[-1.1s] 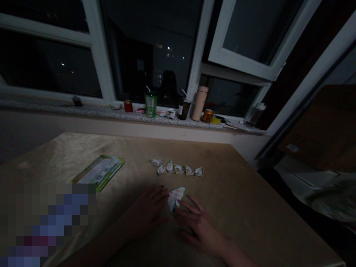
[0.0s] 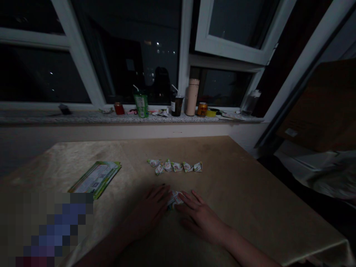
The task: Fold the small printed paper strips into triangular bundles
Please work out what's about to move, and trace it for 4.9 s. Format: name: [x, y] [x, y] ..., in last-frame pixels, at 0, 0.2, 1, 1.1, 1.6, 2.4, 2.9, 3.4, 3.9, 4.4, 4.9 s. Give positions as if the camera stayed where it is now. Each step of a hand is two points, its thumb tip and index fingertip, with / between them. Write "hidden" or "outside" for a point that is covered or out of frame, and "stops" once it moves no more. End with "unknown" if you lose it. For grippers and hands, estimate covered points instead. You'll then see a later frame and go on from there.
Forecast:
partly folded white and green printed paper strip: [175, 199] [175, 199] [176, 202] [176, 202] [175, 200] [175, 201] [173, 204] [178, 205] [174, 202] stops
left hand: [165, 207]/[174, 196] [163, 207]/[175, 198] [168, 213]/[175, 202] [169, 213]/[175, 201] [173, 209]/[177, 203] [170, 203]/[171, 202] [169, 200]/[170, 202] [170, 210]/[176, 202] [178, 241]/[176, 212] [180, 246]/[178, 213] [180, 247]/[177, 210]
right hand: [183, 223]/[175, 209] [184, 219]/[175, 206] [178, 215]/[179, 204] [177, 214]/[178, 203] [177, 210]/[179, 205] [175, 212]/[177, 204] [171, 204]/[173, 203] [171, 202]/[172, 199] stops

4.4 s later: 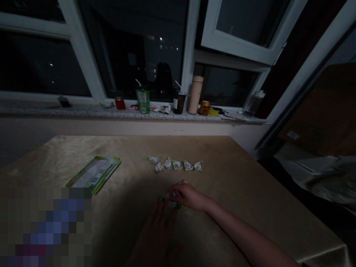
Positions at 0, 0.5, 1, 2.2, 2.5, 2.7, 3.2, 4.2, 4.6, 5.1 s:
partly folded white and green printed paper strip: [174, 202] [174, 201] [173, 199] [175, 197] [175, 196] [176, 198] [177, 198] [177, 198] [177, 194] [172, 188]
left hand: [178, 244]/[177, 211] [178, 245]/[176, 208] [179, 247]/[175, 208] [175, 238]/[176, 203] [175, 239]/[176, 202] [176, 241]/[177, 203] [175, 241]/[177, 203] [177, 236]/[178, 202] [177, 226]/[175, 198] [177, 222]/[175, 193]
right hand: [169, 201]/[170, 198] [169, 201]/[170, 198] [176, 203]/[170, 194] [181, 235]/[173, 207] [182, 233]/[173, 207] [185, 222]/[179, 205] [184, 220]/[180, 202] [182, 218]/[179, 202] [183, 216]/[181, 195] [176, 224]/[172, 194]

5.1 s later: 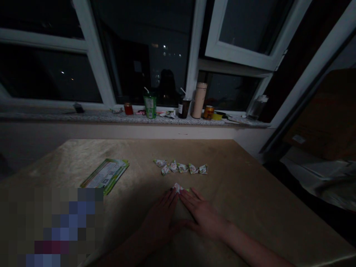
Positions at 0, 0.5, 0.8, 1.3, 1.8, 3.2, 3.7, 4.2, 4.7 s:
left hand: [185, 223]/[181, 194] [182, 225]/[178, 197] [182, 224]/[178, 196] [182, 224]/[180, 195] [183, 226]/[180, 196] [179, 219]/[180, 195] [178, 219]/[180, 196] [179, 219]/[180, 195] [176, 215]/[182, 197]
right hand: [184, 225]/[178, 196] [179, 210]/[176, 197] [178, 209]/[176, 193] [178, 212]/[177, 193] [180, 207]/[179, 196] [186, 199]/[184, 186] [188, 199]/[184, 189] [187, 197]/[185, 188] [190, 196]/[188, 185]

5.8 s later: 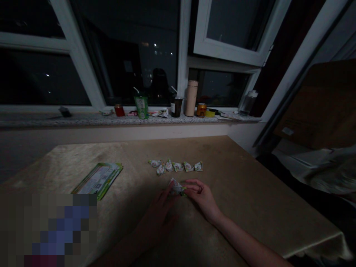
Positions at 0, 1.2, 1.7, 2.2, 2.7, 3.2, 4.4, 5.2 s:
partly folded white and green printed paper strip: [177, 187] [173, 196] [171, 201] [173, 200] [173, 201] [174, 201] [175, 197] [174, 194]
left hand: [173, 213]/[180, 196] [168, 195]/[172, 200] [167, 195]/[170, 201] [174, 205]/[173, 205] [168, 211]/[173, 201] [169, 211]/[173, 202] [170, 198]/[169, 199] [179, 221]/[182, 201]
right hand: [184, 192]/[186, 183] [178, 213]/[167, 204] [185, 208]/[174, 203] [182, 206]/[176, 205] [182, 207]/[179, 205] [182, 208]/[178, 205] [179, 198]/[182, 196] [178, 198]/[179, 195]

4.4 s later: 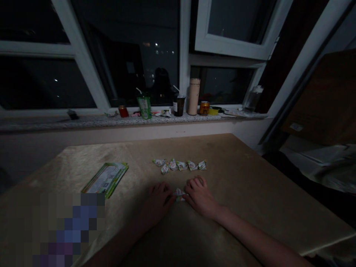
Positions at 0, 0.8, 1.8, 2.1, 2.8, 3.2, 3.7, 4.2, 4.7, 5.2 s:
left hand: [175, 196]/[174, 198] [184, 219]/[187, 200] [186, 232]/[184, 201] [186, 236]/[185, 200] [187, 237]/[185, 200] [188, 239]/[185, 202] [186, 236]/[184, 201] stops
right hand: [184, 196]/[187, 195] [183, 196]/[184, 193] [183, 195]/[184, 193] [182, 194]/[184, 193] [184, 195]/[186, 192] [190, 218]/[181, 202] [190, 219]/[180, 203] [192, 215]/[184, 204] [192, 211]/[185, 207] [192, 212]/[185, 205]

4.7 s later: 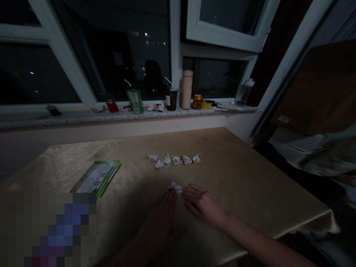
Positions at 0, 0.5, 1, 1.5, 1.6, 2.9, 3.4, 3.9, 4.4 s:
left hand: [182, 228]/[179, 195] [181, 230]/[179, 195] [181, 227]/[179, 195] [179, 234]/[178, 196] [177, 236]/[178, 197] [170, 195]/[170, 183] [172, 194]/[172, 184] [171, 197]/[175, 191] [174, 196]/[176, 197]
right hand: [187, 204]/[180, 201] [187, 205]/[179, 198] [188, 204]/[181, 200] [188, 203]/[182, 200] [188, 203]/[181, 200] [188, 204]/[180, 199] [188, 204]/[180, 198] [189, 201]/[184, 201] [187, 192]/[184, 193]

